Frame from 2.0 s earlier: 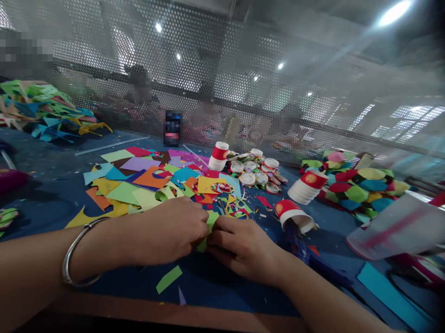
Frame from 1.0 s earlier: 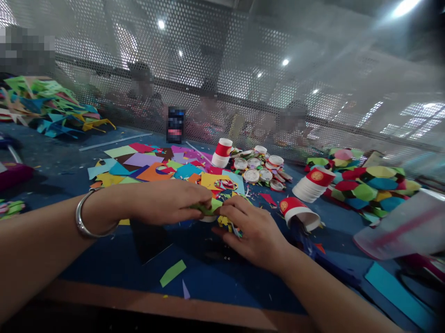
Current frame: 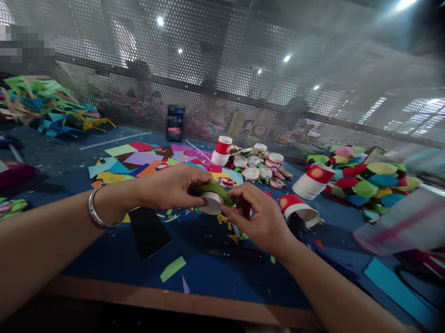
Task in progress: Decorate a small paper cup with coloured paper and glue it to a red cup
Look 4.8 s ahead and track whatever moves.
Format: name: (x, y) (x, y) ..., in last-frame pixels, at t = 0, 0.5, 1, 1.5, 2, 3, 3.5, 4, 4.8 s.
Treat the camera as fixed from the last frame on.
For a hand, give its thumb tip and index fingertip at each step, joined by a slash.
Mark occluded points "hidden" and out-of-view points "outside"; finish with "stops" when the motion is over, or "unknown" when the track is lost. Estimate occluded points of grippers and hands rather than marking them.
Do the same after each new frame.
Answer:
small white paper cup base: (211, 203) (218, 170) (233, 177) (217, 180) (208, 206) (200, 212) (201, 217) stops
green paper piece with blue shapes: (216, 191) (225, 168) (238, 172) (223, 180) (213, 205) (212, 211) stops
left hand: (206, 204)/(210, 201) (220, 174)/(219, 162) (236, 181)/(230, 168) (222, 184)/(215, 172) (211, 212)/(210, 189) (200, 221)/(206, 205) (199, 226)/(209, 209) stops
right hand: (224, 208)/(228, 204) (229, 195)/(231, 190) (211, 208)/(214, 211) (232, 191)/(237, 204) (224, 207)/(231, 221) (224, 214)/(239, 222) (224, 214)/(237, 222) (224, 215)/(236, 223) (285, 170)/(284, 180)

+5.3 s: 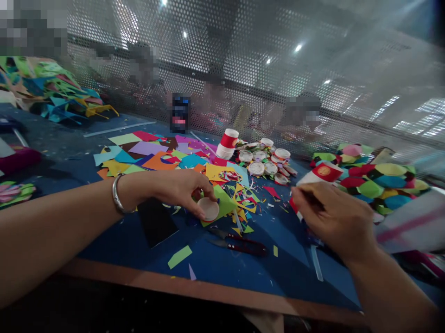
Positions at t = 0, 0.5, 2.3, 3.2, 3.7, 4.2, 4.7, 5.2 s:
blue hot glue gun: (312, 237) (312, 237) (300, 265) (238, 241) (234, 240) (233, 238) (239, 239) (250, 241)
right hand: (295, 192)/(295, 192) (329, 248)/(330, 247) (305, 294)/(279, 282) (253, 250)/(244, 255) (251, 250)/(238, 247) (252, 245)/(241, 255) (257, 252)/(246, 257) (279, 268)/(252, 260)

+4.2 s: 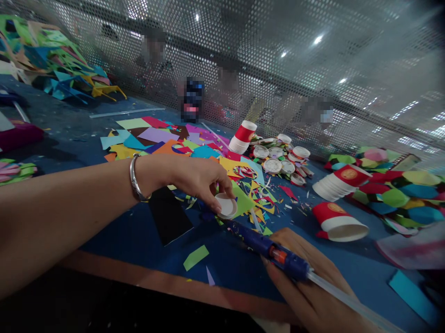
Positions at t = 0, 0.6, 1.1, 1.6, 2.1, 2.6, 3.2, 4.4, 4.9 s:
blue hot glue gun: (270, 250) (276, 250) (280, 250) (284, 244) (282, 230) (286, 232) (270, 258) (270, 253) (279, 251)
right hand: (283, 256)/(266, 264) (288, 264)/(271, 267) (307, 281)/(273, 268) (292, 263)/(277, 249) (281, 238)/(280, 251) (288, 242)/(280, 248) (278, 262)/(267, 268) (279, 258)/(270, 272) (287, 260)/(277, 270)

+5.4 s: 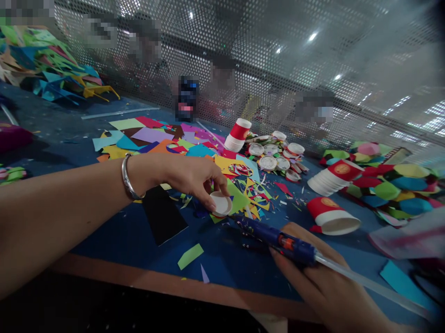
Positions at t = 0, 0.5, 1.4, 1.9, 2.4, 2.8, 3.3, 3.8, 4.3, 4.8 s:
blue hot glue gun: (278, 240) (275, 225) (304, 220) (325, 226) (343, 230) (311, 204) (310, 219) (305, 220) stops
cut red and white paper cup: (332, 216) (332, 216) (332, 216) (332, 216) (325, 212) (296, 189) (297, 191) (302, 189) stops
left hand: (216, 209)/(227, 200) (216, 209)/(226, 199) (217, 210)/(224, 191) (233, 206)/(229, 180) (233, 199)/(228, 178) (230, 196)/(226, 176) (231, 197)/(223, 180) (233, 214)/(222, 186) (227, 216)/(218, 188) (226, 218)/(221, 190)
right hand: (282, 253)/(273, 254) (274, 234)/(269, 236) (302, 228)/(294, 224) unknown

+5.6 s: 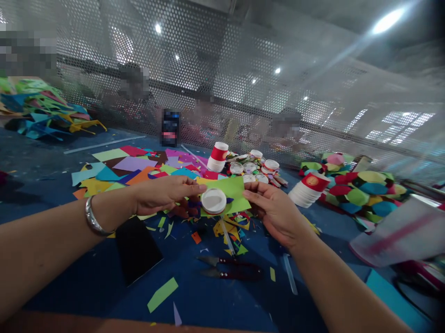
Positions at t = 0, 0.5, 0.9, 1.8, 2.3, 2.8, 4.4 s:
small white paper cup base: (213, 201) (212, 196) (204, 183) (204, 188) (197, 194) (200, 201) (206, 223)
green paper piece with blue shapes: (224, 196) (223, 194) (217, 189) (215, 205) (203, 210) (202, 219) (202, 249)
blue hot glue gun: (282, 236) (282, 236) (282, 236) (282, 236) (282, 236) (286, 238) (289, 280)
left hand: (209, 193)/(204, 193) (207, 201)/(207, 194) (200, 172)/(202, 175) (209, 182)/(210, 183) (206, 185)/(202, 190) (208, 201)/(207, 192) (219, 217)/(218, 204)
right hand: (240, 191)/(242, 188) (241, 190)/(243, 187) (234, 192)/(237, 194) (227, 194)/(228, 199) (302, 234)/(300, 230) (303, 253)/(295, 236) (276, 291)/(264, 287)

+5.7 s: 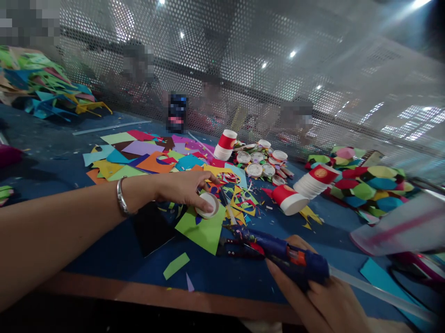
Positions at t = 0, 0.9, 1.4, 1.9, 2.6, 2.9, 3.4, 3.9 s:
blue hot glue gun: (284, 253) (250, 234) (252, 231) (253, 224) (254, 215) (249, 211) (257, 214) (251, 233)
left hand: (215, 213)/(220, 184) (203, 213)/(210, 203) (202, 213)/(210, 206) (203, 213)/(210, 206) (203, 213)/(210, 205) (202, 213)/(205, 201) stops
right hand: (287, 271)/(265, 267) (254, 241)/(244, 247) (255, 239)/(245, 245) unknown

